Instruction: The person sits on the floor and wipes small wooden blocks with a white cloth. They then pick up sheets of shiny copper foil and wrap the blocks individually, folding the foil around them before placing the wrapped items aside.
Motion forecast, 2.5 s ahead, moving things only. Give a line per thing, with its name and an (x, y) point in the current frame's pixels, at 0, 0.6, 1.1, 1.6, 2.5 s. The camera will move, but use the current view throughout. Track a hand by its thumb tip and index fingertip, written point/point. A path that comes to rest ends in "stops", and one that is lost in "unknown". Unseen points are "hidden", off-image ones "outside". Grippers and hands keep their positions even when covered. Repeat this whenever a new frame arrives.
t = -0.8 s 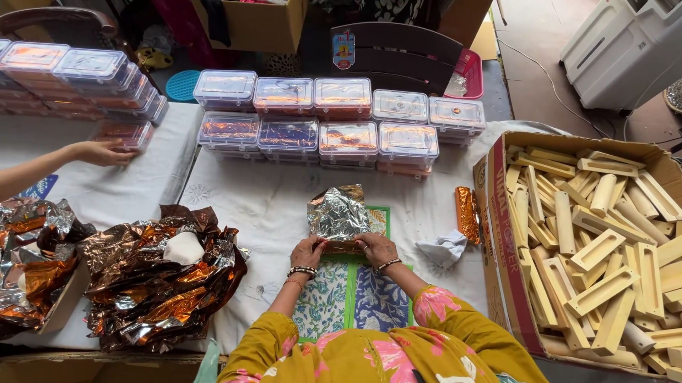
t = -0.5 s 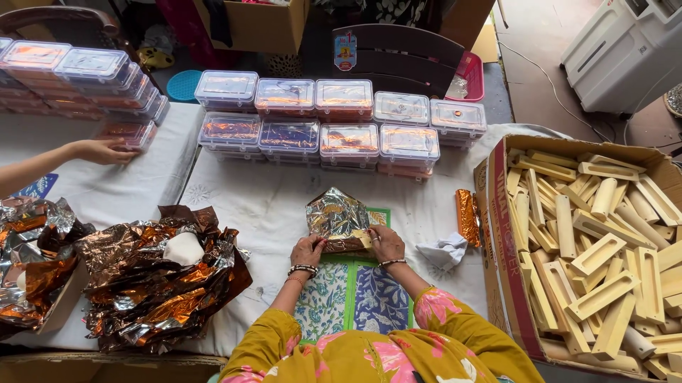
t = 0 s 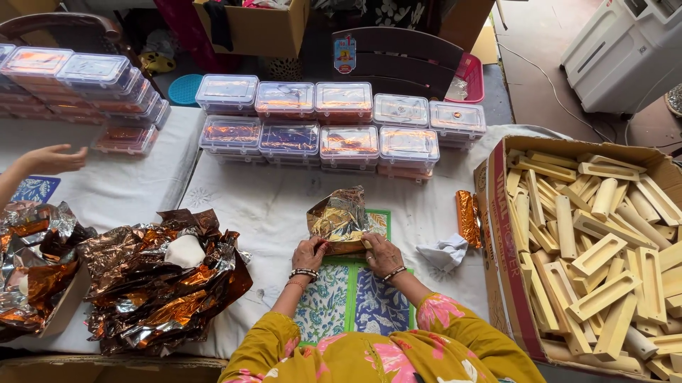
copper and silver foil sheet: (339, 220) (342, 224) (340, 220) (340, 220) (339, 235)
left hand: (326, 244)/(323, 242) (332, 268)/(331, 262) (333, 249)/(331, 246) (335, 247)/(333, 238) (332, 265)/(334, 264)
right hand: (368, 253)/(363, 236) (372, 261)/(364, 248) (368, 249)/(366, 238) (368, 250)/(369, 243) (358, 241)/(357, 233)

